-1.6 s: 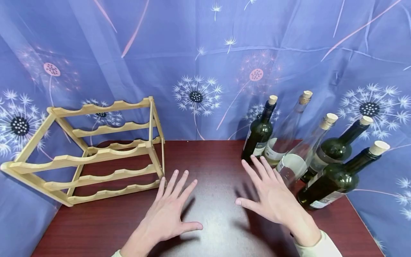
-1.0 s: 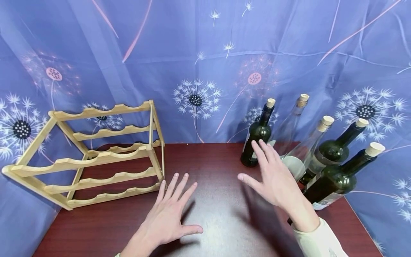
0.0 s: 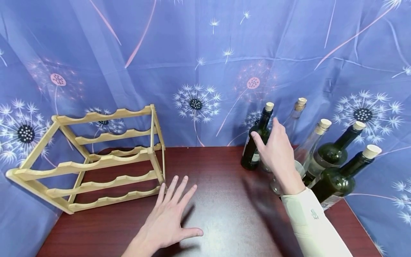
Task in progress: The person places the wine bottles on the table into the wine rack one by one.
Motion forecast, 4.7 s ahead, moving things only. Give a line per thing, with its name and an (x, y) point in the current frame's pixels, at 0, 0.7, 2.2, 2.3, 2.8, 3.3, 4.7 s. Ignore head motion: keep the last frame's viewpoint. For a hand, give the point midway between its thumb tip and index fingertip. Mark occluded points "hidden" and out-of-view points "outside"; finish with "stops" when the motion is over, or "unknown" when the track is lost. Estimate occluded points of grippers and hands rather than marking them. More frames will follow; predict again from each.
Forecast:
dark green wine bottle with gray and white label: (257, 139) (257, 139) (256, 139) (256, 139) (256, 139) (254, 140) (245, 149)
right hand: (267, 124) (260, 130) (259, 137) (259, 137) (259, 138) (257, 139) (247, 149)

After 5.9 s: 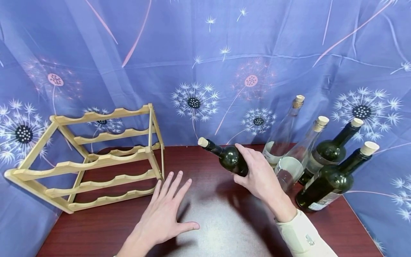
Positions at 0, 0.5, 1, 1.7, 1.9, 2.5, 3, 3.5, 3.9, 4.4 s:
dark green wine bottle with gray and white label: (234, 161) (233, 164) (233, 167) (234, 172) (234, 172) (232, 176) (231, 179) (228, 183) (227, 184) (225, 185)
right hand: (237, 160) (235, 163) (233, 166) (232, 170) (231, 171) (229, 173) (227, 177) (225, 182) (223, 184) (221, 186)

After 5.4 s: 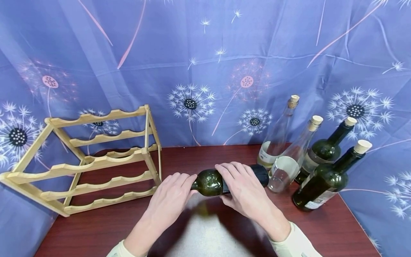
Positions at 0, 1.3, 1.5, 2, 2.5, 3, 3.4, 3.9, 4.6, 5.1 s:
dark green wine bottle with gray and white label: (220, 181) (202, 153) (194, 146) (168, 130) (130, 122) (91, 118) (68, 120) (44, 126) (44, 134) (45, 135)
left hand: (198, 183) (174, 165) (167, 161) (138, 151) (101, 146) (62, 146) (39, 150) (16, 159) (24, 163) (26, 163)
right hand: (221, 181) (251, 163) (252, 162) (251, 163) (248, 165) (245, 168) (244, 170) stops

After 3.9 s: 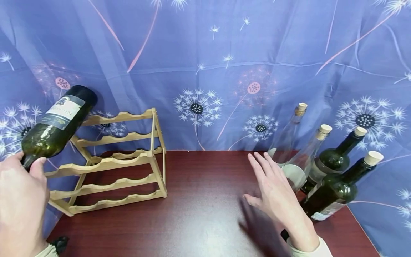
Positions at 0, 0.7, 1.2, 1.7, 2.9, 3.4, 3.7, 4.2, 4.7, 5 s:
dark green wine bottle with gray and white label: (55, 126) (55, 133) (55, 135) (57, 136) (56, 141) stops
left hand: (27, 157) (33, 161) (35, 161) (42, 164) (42, 170) (38, 171) (32, 168) (22, 157) (33, 145) (48, 139)

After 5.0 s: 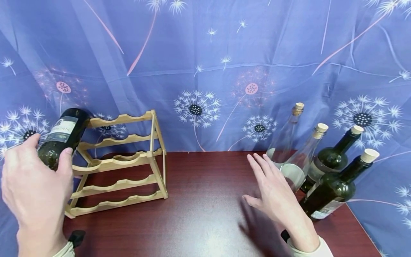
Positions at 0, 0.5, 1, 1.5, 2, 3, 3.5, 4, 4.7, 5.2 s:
clear glass wine bottle with pale cork: (298, 165) (298, 165) (298, 165) (298, 165) (298, 165) (298, 165) (298, 165) (297, 165) (294, 164) (289, 163)
left hand: (50, 141) (87, 136) (134, 142) (178, 161) (196, 177) (201, 187) unknown
right hand: (248, 177) (249, 177) (249, 177) (251, 174) (256, 168) (302, 157) (305, 154) (299, 161) (295, 169) (290, 168)

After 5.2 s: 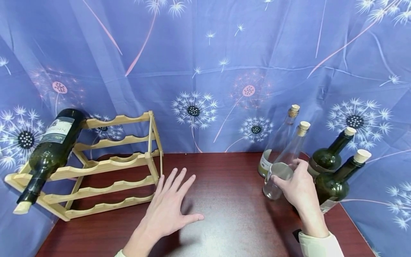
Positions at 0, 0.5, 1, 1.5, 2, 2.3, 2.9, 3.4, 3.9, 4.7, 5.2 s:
clear glass wine bottle with pale cork: (285, 163) (280, 160) (265, 160) (256, 163) (251, 169) (250, 172) (244, 177) (240, 179) (231, 184) (219, 189) (218, 188)
right hand: (286, 168) (281, 166) (269, 165) (262, 166) (256, 170) (253, 172) (246, 178) (241, 182) (234, 184) (227, 187) (231, 185)

